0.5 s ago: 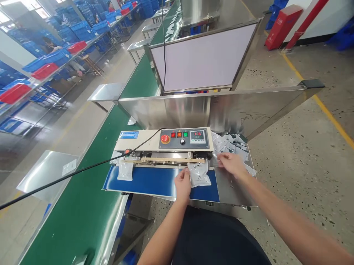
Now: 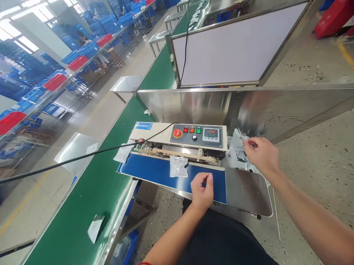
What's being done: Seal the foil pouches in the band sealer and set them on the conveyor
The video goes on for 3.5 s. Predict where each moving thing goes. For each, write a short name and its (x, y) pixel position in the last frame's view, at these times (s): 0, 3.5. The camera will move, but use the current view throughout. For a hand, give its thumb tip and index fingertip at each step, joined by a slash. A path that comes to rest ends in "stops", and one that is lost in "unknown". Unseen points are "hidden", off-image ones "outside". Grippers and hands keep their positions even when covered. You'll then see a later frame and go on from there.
left hand: (210, 175)/(213, 176) (208, 164)/(210, 169)
right hand: (244, 141)/(245, 144) (226, 165)/(225, 173)

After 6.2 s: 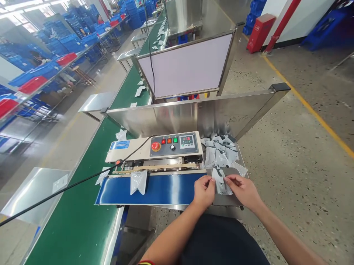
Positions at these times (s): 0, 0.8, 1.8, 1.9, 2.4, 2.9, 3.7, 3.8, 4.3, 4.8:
white foil pouch: (221, 180) (174, 180) (121, 179) (121, 179) (121, 179) hidden hidden hidden hidden hidden
white foil pouch: hidden (218, 158) (204, 178) (200, 178) (173, 177) (106, 182) (106, 182) (106, 182) (106, 182) hidden
white foil pouch: hidden hidden hidden hidden (232, 158) (222, 175) (185, 179) (178, 178) stops
white foil pouch: hidden hidden hidden hidden hidden hidden (212, 158) (211, 158) (221, 179) (203, 179)
left hand: (212, 177)/(215, 186) (184, 181)/(186, 179) (203, 172)/(207, 182) (199, 170)/(202, 180) (175, 180)/(176, 179) (216, 173)/(221, 178) (181, 183)/(179, 180) (188, 183)/(188, 180) (217, 177)/(219, 180) (196, 171)/(199, 177)
right hand: (225, 177)/(226, 179) (224, 154)/(229, 159) (219, 174)/(221, 180) (215, 172)/(217, 178) (234, 154)/(237, 157) (228, 174)/(225, 174) (214, 153)/(218, 157) (214, 153)/(217, 156) (228, 179)/(227, 179) (210, 171)/(211, 176)

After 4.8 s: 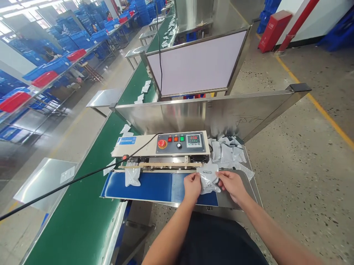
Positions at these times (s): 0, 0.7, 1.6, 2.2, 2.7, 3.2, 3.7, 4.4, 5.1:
white foil pouch: (209, 179) (167, 178) (167, 178) (167, 178) hidden hidden hidden hidden hidden
white foil pouch: hidden (218, 154) (228, 183) (220, 185) (196, 178) (167, 177) (167, 177) (167, 177) hidden
white foil pouch: hidden hidden hidden hidden hidden (213, 148) (219, 143) (220, 185) (210, 180)
left hand: (201, 170)/(204, 177) (185, 180)/(187, 180) (223, 179)/(228, 179) (213, 176)/(214, 181) (184, 172)/(186, 174) (206, 177)/(210, 178) (218, 179)/(216, 170) (213, 178)/(217, 178) unknown
right hand: (215, 171)/(215, 176) (217, 147)/(217, 150) (228, 176)/(224, 177) (228, 176)/(228, 180) (219, 153)/(218, 158) (216, 145)/(215, 147) (219, 148)/(218, 151) (229, 180)/(221, 180) (216, 171)/(216, 176)

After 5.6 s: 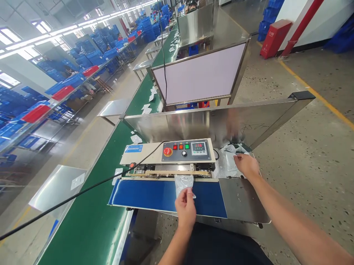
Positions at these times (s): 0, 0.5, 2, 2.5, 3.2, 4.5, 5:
white foil pouch: (184, 185) (157, 185) hidden hidden hidden hidden hidden
white foil pouch: (232, 163) (237, 187) (180, 186) (180, 186) (180, 186) hidden hidden
white foil pouch: hidden hidden (245, 160) (235, 191) (192, 187) (192, 187) hidden
white foil pouch: hidden hidden hidden hidden (239, 156) (216, 190) (181, 184)
left hand: (189, 188)/(192, 191) (225, 183)/(230, 188) (199, 188)/(202, 189) (226, 186)/(230, 192) (176, 186)/(177, 186) (206, 179)/(207, 182) (188, 188)/(190, 188)
right hand: (236, 156)/(237, 160) (248, 188)/(240, 185) (246, 158)/(246, 162) (241, 186)/(238, 187) (237, 154)/(241, 159) (223, 177)/(224, 181) (247, 161)/(250, 166)

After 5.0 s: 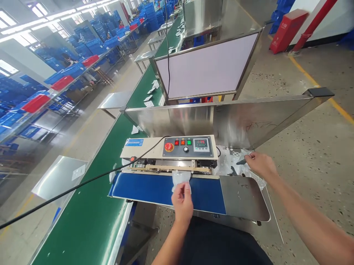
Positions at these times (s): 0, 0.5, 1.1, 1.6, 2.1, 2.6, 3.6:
white foil pouch: (181, 180) (155, 178) (155, 178) (155, 178) hidden hidden hidden
white foil pouch: (241, 160) (243, 196) (221, 211) (214, 200) (212, 185) (181, 181) (181, 181)
white foil pouch: hidden hidden hidden hidden hidden (235, 161) (222, 185)
left hand: (187, 184)/(190, 183) (228, 185)/(231, 184) (207, 184)/(212, 185) (203, 193)/(207, 195) (203, 176)/(204, 181) (193, 190)/(196, 187) (215, 178)/(214, 185)

